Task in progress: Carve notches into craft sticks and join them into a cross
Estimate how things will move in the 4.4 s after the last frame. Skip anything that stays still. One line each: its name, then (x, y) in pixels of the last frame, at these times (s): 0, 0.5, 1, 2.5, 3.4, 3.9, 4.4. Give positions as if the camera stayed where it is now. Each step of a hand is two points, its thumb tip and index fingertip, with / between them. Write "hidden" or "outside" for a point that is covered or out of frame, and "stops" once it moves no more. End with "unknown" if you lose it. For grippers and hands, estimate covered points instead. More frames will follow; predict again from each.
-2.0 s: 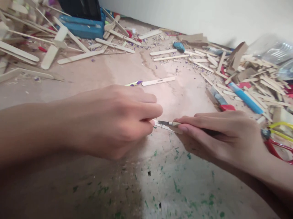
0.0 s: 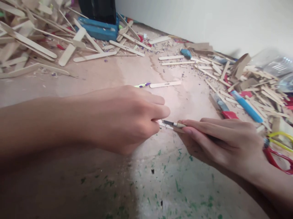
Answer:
craft knife with olive handle: (198, 130) (206, 125) (205, 127) (200, 132) (207, 122) (207, 123) (209, 123)
left hand: (147, 126)/(135, 134) (149, 123)/(138, 134) (154, 121)/(145, 133) (150, 122)/(140, 134) (150, 125)/(154, 135) (155, 127)/(155, 134) (158, 120)/(155, 129)
right hand: (185, 130)/(180, 128) (189, 122)/(183, 124) (191, 122)/(185, 124) (188, 129)/(182, 129) (192, 119)/(185, 121) stops

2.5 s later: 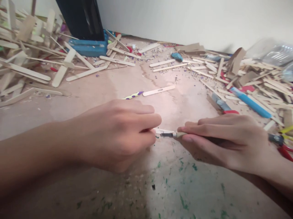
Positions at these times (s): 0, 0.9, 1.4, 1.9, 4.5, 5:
craft knife with olive handle: (199, 139) (205, 127) (205, 128) (208, 128) (208, 126) (205, 124)
wooden craft stick with pencil marks: (159, 131) (161, 133) (163, 134) (162, 134) (171, 135) (171, 135)
left hand: (145, 133)/(136, 147) (145, 136)/(150, 147) (150, 138)/(152, 145) (153, 130)/(152, 140) unknown
right hand: (185, 136)/(180, 136) (188, 125)/(183, 127) (188, 125)/(183, 128) (189, 125)/(183, 127) (196, 124)/(183, 129) (190, 124)/(181, 129)

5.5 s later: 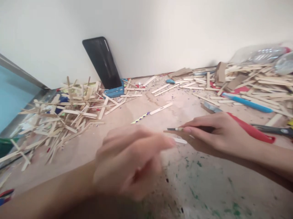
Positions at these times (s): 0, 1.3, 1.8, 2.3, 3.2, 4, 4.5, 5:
craft knife with olive handle: (196, 129) (198, 127) (196, 129) (196, 125) (217, 117) (176, 113) (181, 114) (178, 122)
wooden craft stick with pencil marks: (175, 139) (175, 139) (175, 139) (175, 139) (171, 142) (168, 139) (170, 138) (167, 137)
left hand: (147, 144)/(166, 149) (157, 178)/(149, 179) unknown
right hand: (183, 129)/(181, 135) (184, 126)/(182, 134) (184, 128)/(181, 134) (187, 123)/(178, 121) (200, 119)/(196, 117) (172, 68)/(161, 113) (180, 78)/(188, 120) (177, 85)/(191, 118)

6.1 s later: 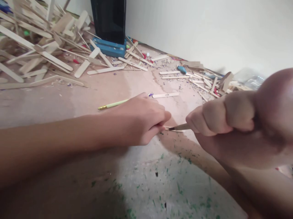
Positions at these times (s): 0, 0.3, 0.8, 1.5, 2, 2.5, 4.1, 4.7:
craft knife with olive handle: (202, 123) (201, 126) (200, 145) (202, 123) (198, 125) (190, 137) hidden (194, 147)

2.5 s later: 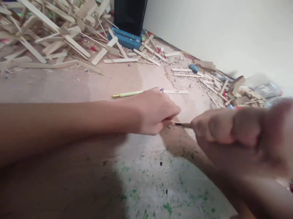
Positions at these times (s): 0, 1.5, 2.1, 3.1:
craft knife with olive handle: (206, 128) hidden (207, 138) (217, 126)

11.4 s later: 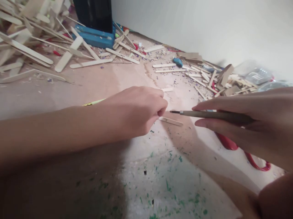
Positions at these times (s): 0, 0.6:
craft knife with olive handle: (212, 115) (204, 125)
wooden craft stick with pencil marks: (166, 120) (165, 129)
left hand: (156, 114)/(154, 119) (154, 120)/(153, 127)
right hand: (194, 122)/(200, 122) (192, 134)/(201, 143)

